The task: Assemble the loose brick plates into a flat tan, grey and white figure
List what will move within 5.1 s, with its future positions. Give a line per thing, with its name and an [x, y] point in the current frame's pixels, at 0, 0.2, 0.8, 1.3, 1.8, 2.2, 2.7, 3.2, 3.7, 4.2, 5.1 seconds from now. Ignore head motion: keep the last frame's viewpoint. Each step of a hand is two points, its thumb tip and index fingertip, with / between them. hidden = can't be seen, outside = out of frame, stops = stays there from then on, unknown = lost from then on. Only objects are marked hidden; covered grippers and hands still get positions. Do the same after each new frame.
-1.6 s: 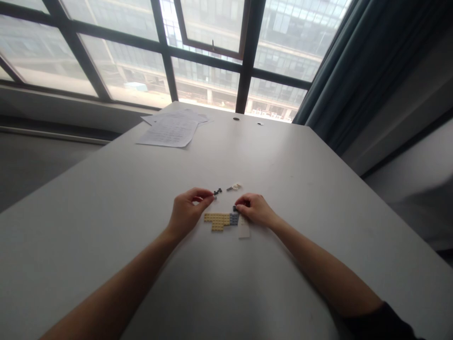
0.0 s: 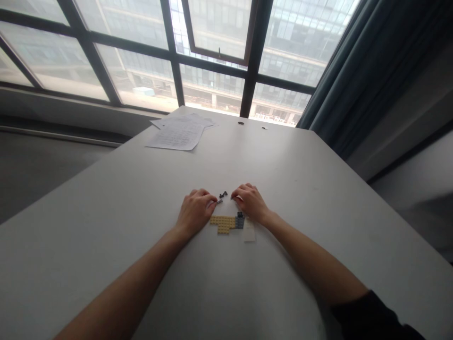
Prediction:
small grey plate: [219, 201] [222, 202] [232, 206] [238, 207] stops
small grey plate: [233, 197] [242, 200] [246, 203] [242, 206] stops
tiny black brick: [222, 195] [222, 195] hidden hidden hidden hidden [222, 195] [218, 197] [218, 196] [230, 199] [237, 202]
tiny black brick: [225, 194] [225, 194] [225, 194] [225, 194] [225, 194] [225, 194] [225, 194] [225, 194] [229, 195] [247, 201] [241, 202]
left hand: [217, 202]/[218, 202] [219, 203]/[221, 202] [229, 204]/[230, 205] [236, 206]/[239, 209] [238, 207]/[238, 210] [234, 204]/[234, 206] [223, 197]/[223, 194] [217, 196]/[217, 196] [217, 195]/[217, 197] [228, 199]/[227, 200] [234, 201]/[236, 203]
right hand: [235, 197]/[232, 198] [241, 203]/[239, 202] [248, 204]/[245, 202] [245, 206]/[241, 206] [244, 207]/[241, 208] [246, 207]/[241, 205] [247, 204]/[243, 202] [237, 193]/[224, 191] [230, 194]/[228, 196] [249, 201]/[248, 202] [244, 202]/[242, 203]

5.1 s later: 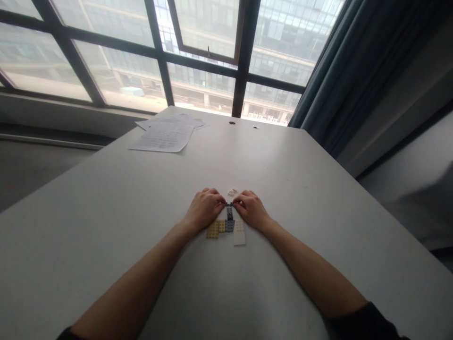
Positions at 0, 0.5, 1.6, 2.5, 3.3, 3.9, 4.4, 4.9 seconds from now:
tiny white brick: [235, 192] [235, 192] [244, 192] [244, 215] [241, 216] stops
small white plate: [231, 193] [231, 193] [231, 193] [231, 193] [231, 193] [230, 192] [248, 189] [242, 210]
right hand: [235, 204]/[232, 205] [235, 206]/[233, 206] [244, 192]/[239, 192] [248, 215]/[242, 216] [243, 217]/[238, 214] [233, 194]/[224, 193] [247, 189]/[242, 185] [244, 207]/[241, 207]

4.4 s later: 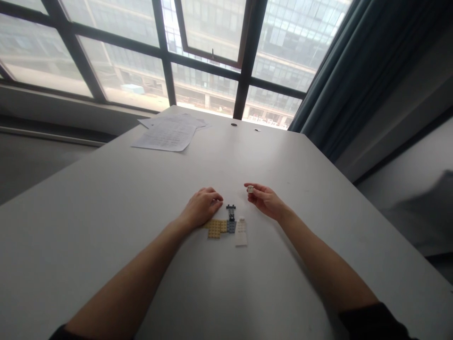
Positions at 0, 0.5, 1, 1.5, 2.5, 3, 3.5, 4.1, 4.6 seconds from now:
small white plate: [251, 190] [244, 211] [241, 214] [241, 215] hidden hidden hidden hidden [316, 224]
group of blue-grey plates: [231, 228] [231, 228] [231, 228] [231, 228] [233, 226] [251, 227] [298, 229] [315, 229] [316, 232]
left hand: [222, 202]/[223, 203] [223, 203]/[224, 203] [222, 203]/[224, 203] [222, 203]/[223, 203] [231, 232]/[238, 211] [250, 233]/[256, 213] [301, 236]/[300, 217] [321, 236]/[317, 216] [198, 170]/[213, 162]
right hand: [250, 190]/[244, 187] [246, 208]/[243, 208] [241, 211]/[242, 211] [244, 209]/[242, 211] [240, 237]/[237, 215] [259, 239]/[253, 217] [305, 241]/[297, 220] [323, 240]/[315, 219] [375, 220]/[345, 211]

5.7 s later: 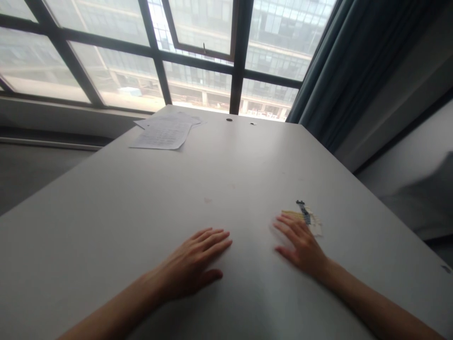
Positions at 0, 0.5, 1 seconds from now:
group of tan plates: [292, 216] [254, 214] [174, 217]
group of blue-grey plates: [308, 219] [268, 216] [189, 215]
left hand: [221, 275]/[234, 244] [197, 244]/[201, 209] [184, 227]/[179, 197]
right hand: [278, 250]/[274, 223] [255, 224]/[252, 200] [211, 199]/[214, 180]

